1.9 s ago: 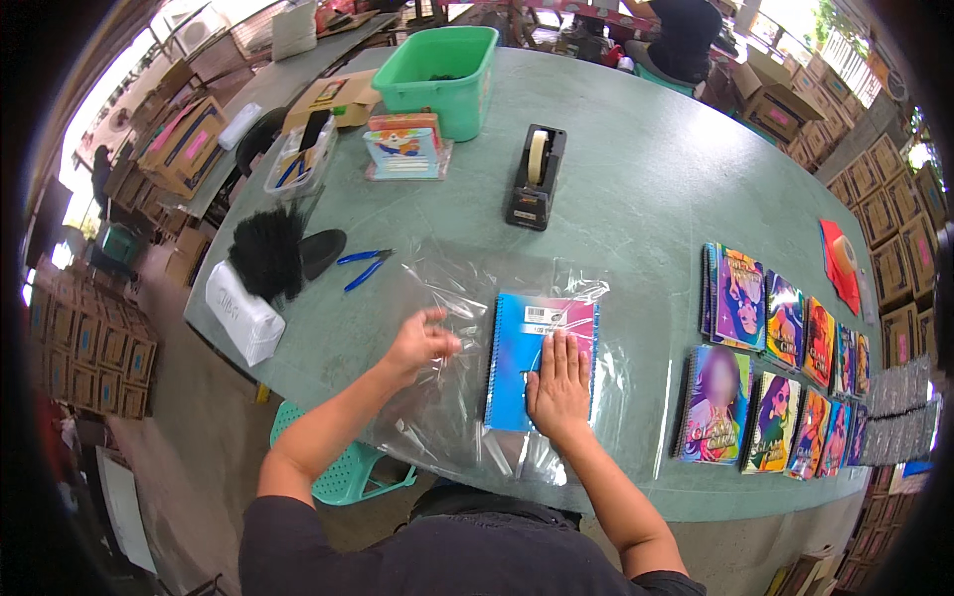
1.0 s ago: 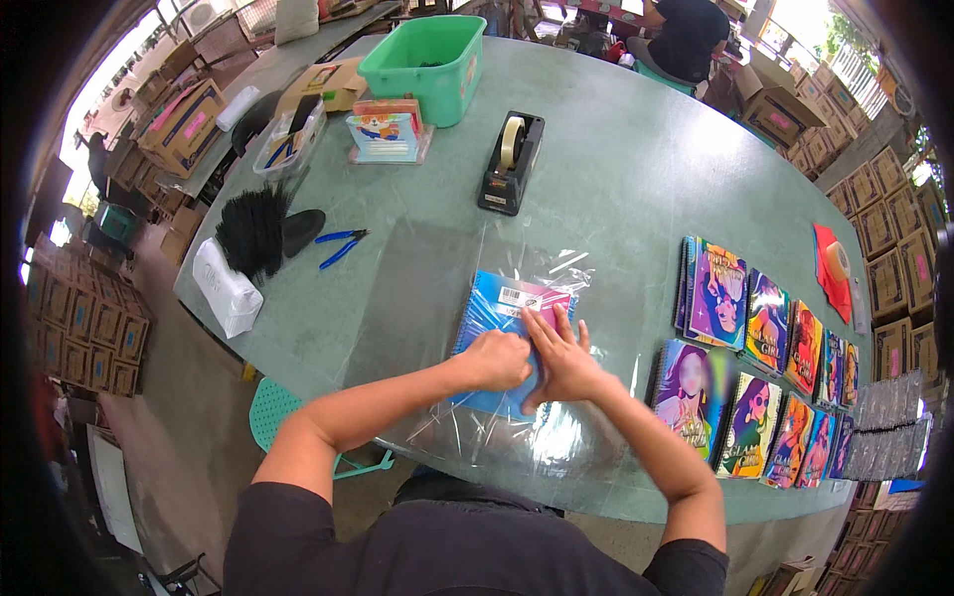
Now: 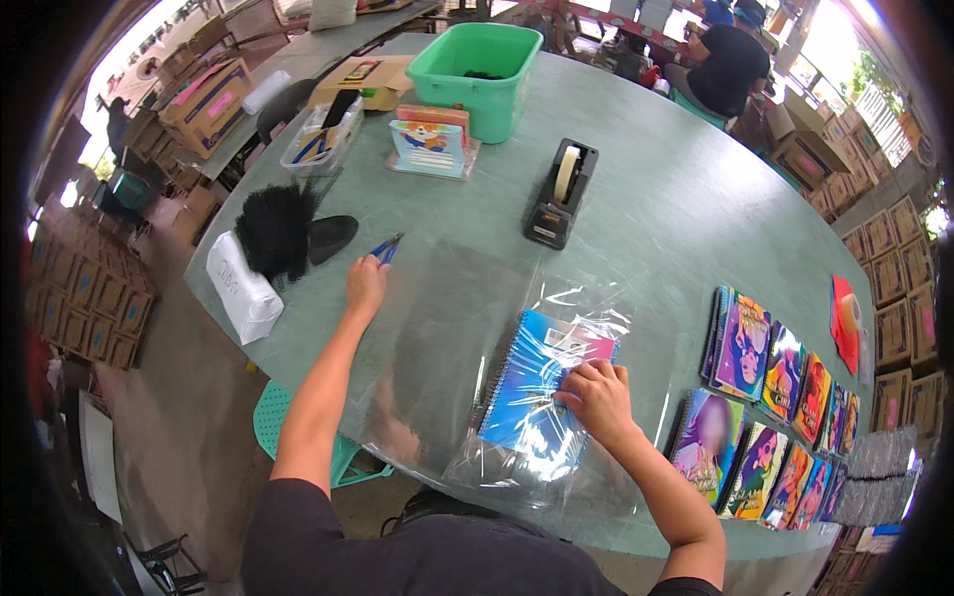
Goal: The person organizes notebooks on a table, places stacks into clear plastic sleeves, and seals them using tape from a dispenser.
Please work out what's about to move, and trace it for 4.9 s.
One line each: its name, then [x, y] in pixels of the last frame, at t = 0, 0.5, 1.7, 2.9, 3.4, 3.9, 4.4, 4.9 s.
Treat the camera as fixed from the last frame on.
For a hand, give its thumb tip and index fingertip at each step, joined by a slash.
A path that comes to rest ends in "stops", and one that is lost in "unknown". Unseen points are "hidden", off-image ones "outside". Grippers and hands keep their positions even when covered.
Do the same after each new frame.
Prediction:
stack of blue-pink spiral notebooks: [547, 387] [547, 387] [547, 387] [574, 418] [589, 424] stops
clear plastic wrapping sheet: [547, 390] [550, 388] [548, 393] [576, 435] [595, 450] [587, 437] [576, 446] [589, 426]
blue-handled cutting pliers: [383, 253] [469, 306] stops
left hand: [389, 271]/[379, 270] [538, 206]/[521, 212] [576, 374]/[559, 354] [543, 500]/[632, 432] [543, 531]/[559, 509] [596, 400]/[654, 356] [572, 428]/[569, 425] [543, 456]/[543, 435]
right hand: [559, 397]/[567, 388] [554, 417]/[578, 354] [556, 412]/[591, 343] [589, 451]/[643, 408] [600, 456]/[603, 436] [594, 461]/[591, 443] [584, 466]/[578, 439] [580, 466]/[581, 455]

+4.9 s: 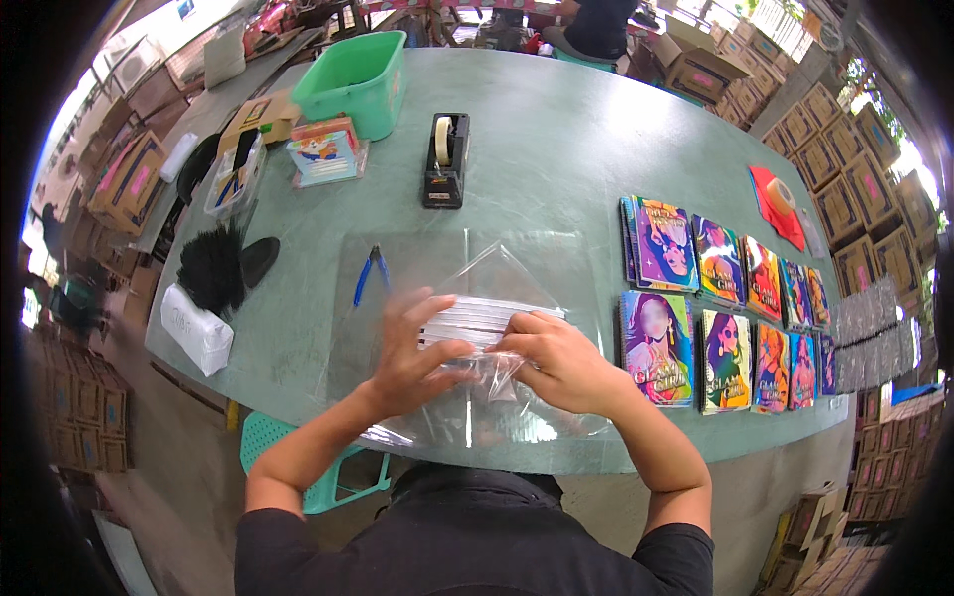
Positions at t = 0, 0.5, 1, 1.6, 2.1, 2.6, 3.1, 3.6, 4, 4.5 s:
stack of blue-pink spiral notebooks: [489, 328] [488, 341] [492, 319] [488, 331] [492, 319] [485, 337] [511, 315] [494, 322] [487, 316] [499, 327]
left hand: [469, 373]/[457, 348] [472, 327]/[470, 296] [466, 380]/[475, 373] [453, 158]/[445, 173] [424, 318]/[437, 335] [523, 386]/[505, 397] [497, 358]/[476, 321] [383, 354]/[417, 350] [463, 344]/[439, 284] [513, 397]/[512, 328]
right hand: [501, 368]/[503, 361] [517, 324]/[526, 271] [501, 360]/[473, 323] [518, 376]/[470, 341] [513, 356]/[472, 320] [507, 365]/[463, 307] [573, 368]/[581, 283] [606, 318]/[567, 281] [514, 357]/[541, 293] [538, 379]/[578, 328]

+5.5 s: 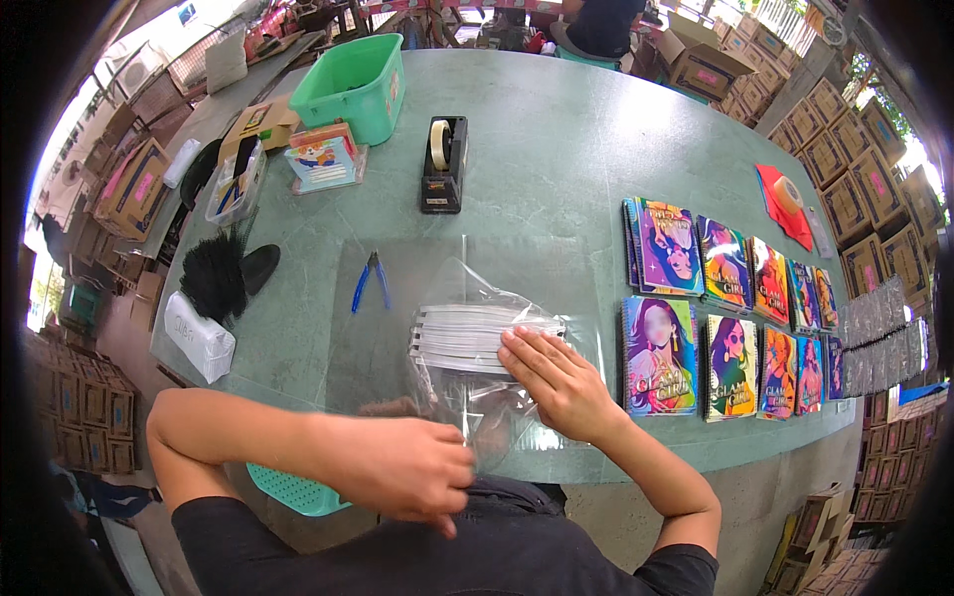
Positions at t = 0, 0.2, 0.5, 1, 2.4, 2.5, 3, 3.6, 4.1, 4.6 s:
stack of blue-pink spiral notebooks: [487, 341] [488, 342] [489, 340] [493, 343] [488, 337] [485, 343] [489, 334] [487, 333] [487, 330] [480, 375]
clear plastic wrapping sheet: [484, 358] [487, 329] [489, 348] [494, 354] [488, 341] [485, 346] [489, 334] [487, 333] [487, 330] [480, 375]
left hand: [437, 488]/[448, 461] [486, 317]/[521, 279] [438, 433]/[448, 423] [495, 341]/[496, 334] [465, 370]/[472, 356] [461, 389]/[464, 381] [450, 264]/[451, 257] [453, 162]/[447, 174] [388, 251]/[396, 279] [428, 388]/[432, 387]
right hand: [532, 381]/[506, 347] [534, 380]/[508, 346] [532, 382]/[504, 346] [528, 384]/[493, 360] [527, 366]/[511, 351] [536, 380]/[516, 354] [513, 382]/[471, 346] [519, 387]/[473, 351] [519, 365]/[475, 333] [523, 389]/[503, 364]

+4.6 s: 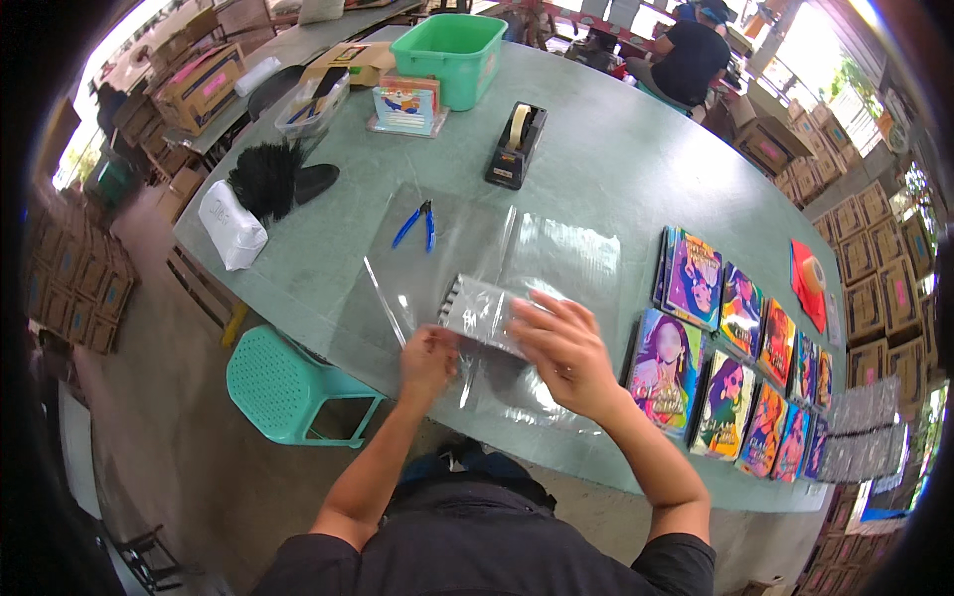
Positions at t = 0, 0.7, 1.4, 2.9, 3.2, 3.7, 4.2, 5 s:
stack of blue-pink spiral notebooks: [510, 322] [808, 458] [902, 387] hidden hidden hidden hidden hidden
clear plastic wrapping sheet: [510, 322] [808, 458] [902, 387] hidden hidden hidden hidden hidden
stack of blue-pink spiral notebooks: hidden hidden hidden [747, 420] [748, 422] [755, 426] [777, 432] [781, 435]
left hand: [450, 329]/[451, 332] [705, 497]/[721, 458] [784, 465]/[791, 450] [694, 370]/[675, 362] [721, 400]/[710, 384] [740, 399]/[744, 394] [779, 383]/[780, 378] [776, 396]/[780, 389]
right hand: [549, 341]/[540, 311] [820, 442]/[811, 413] [893, 392]/[904, 385] [763, 430]/[762, 412] [762, 425]/[765, 407] [772, 431]/[765, 420] [796, 440]/[788, 430] [794, 444]/[785, 434]

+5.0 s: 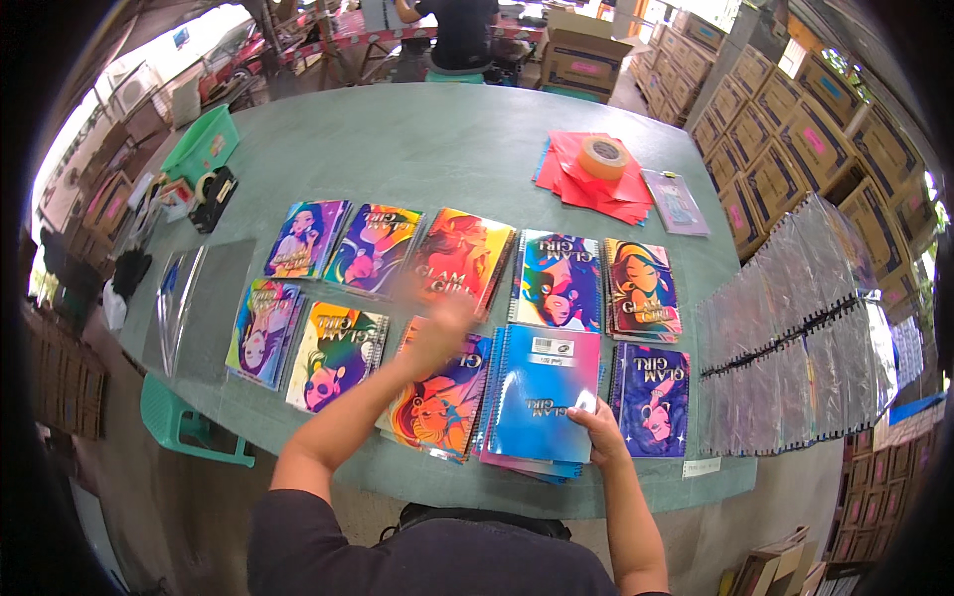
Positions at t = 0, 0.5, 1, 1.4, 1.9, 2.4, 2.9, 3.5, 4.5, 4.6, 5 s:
stack of blue-pink spiral notebooks: [543, 396] [542, 417] [637, 464] [632, 474] [626, 478] [617, 499] [617, 505] [542, 537] [176, 315] [180, 297] [203, 286]
clear plastic wrapping sheet: hidden hidden hidden hidden hidden hidden hidden hidden [162, 311] [184, 311] [181, 322]
left hand: [471, 338]/[472, 327] [539, 386]/[535, 370] [596, 285]/[602, 264] [523, 443]/[502, 409] [659, 389]/[646, 368] [626, 388]/[635, 391] [635, 377]/[664, 348] [622, 486]/[636, 476] [162, 327]/[166, 320] [189, 325]/[184, 320] [152, 347]/[157, 347]
right hand: [570, 408]/[568, 393] [583, 403]/[572, 394] [653, 483]/[655, 464] [654, 490]/[656, 465] [652, 496]/[647, 472] [662, 507]/[645, 490] [640, 528]/[635, 502] [572, 560]/[577, 532] [182, 313]/[193, 298] [189, 291]/[197, 280] [207, 275]/[215, 267]

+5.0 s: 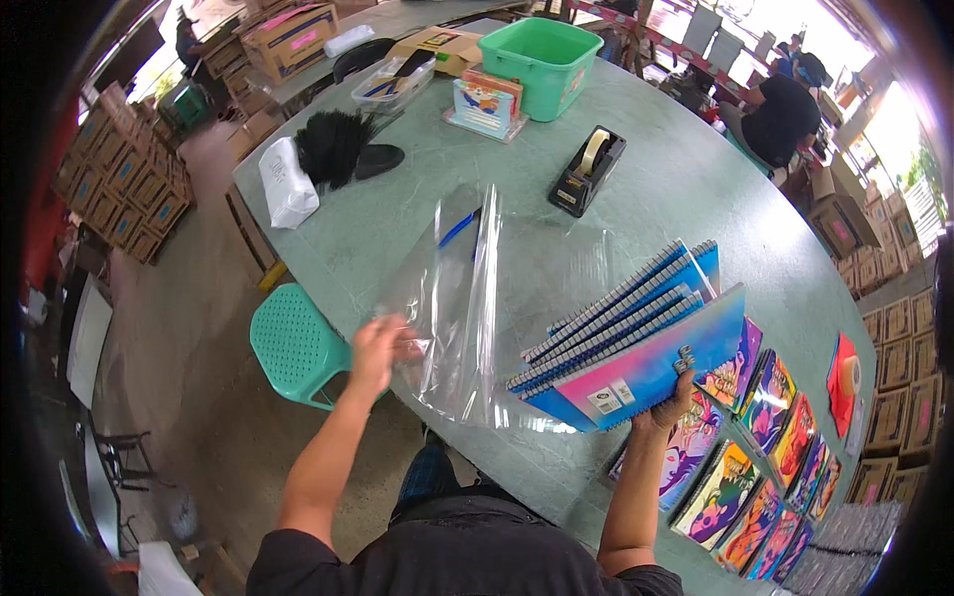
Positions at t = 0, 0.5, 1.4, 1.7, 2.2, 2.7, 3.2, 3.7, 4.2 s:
stack of blue-pink spiral notebooks: [634, 350] [681, 414] [525, 324] [512, 329] [507, 329] [515, 350] [523, 324] stops
clear plastic wrapping sheet: [484, 320] [489, 322] [503, 333] [498, 340] [503, 330] stops
left hand: [395, 323]/[402, 323] [554, 371]/[566, 330] [478, 353]/[497, 299] [373, 334]/[399, 299] [465, 339]/[486, 284] [455, 342]/[484, 305] [477, 341]/[482, 335] [484, 298]/[471, 319] [391, 384]/[401, 365]
right hand: [694, 376]/[673, 344] [709, 462]/[716, 421] [506, 358]/[584, 328] [507, 378]/[585, 322] [488, 362]/[564, 329] [500, 376]/[537, 353] [514, 365]/[525, 376] [584, 374]/[615, 363] [587, 377]/[593, 359]

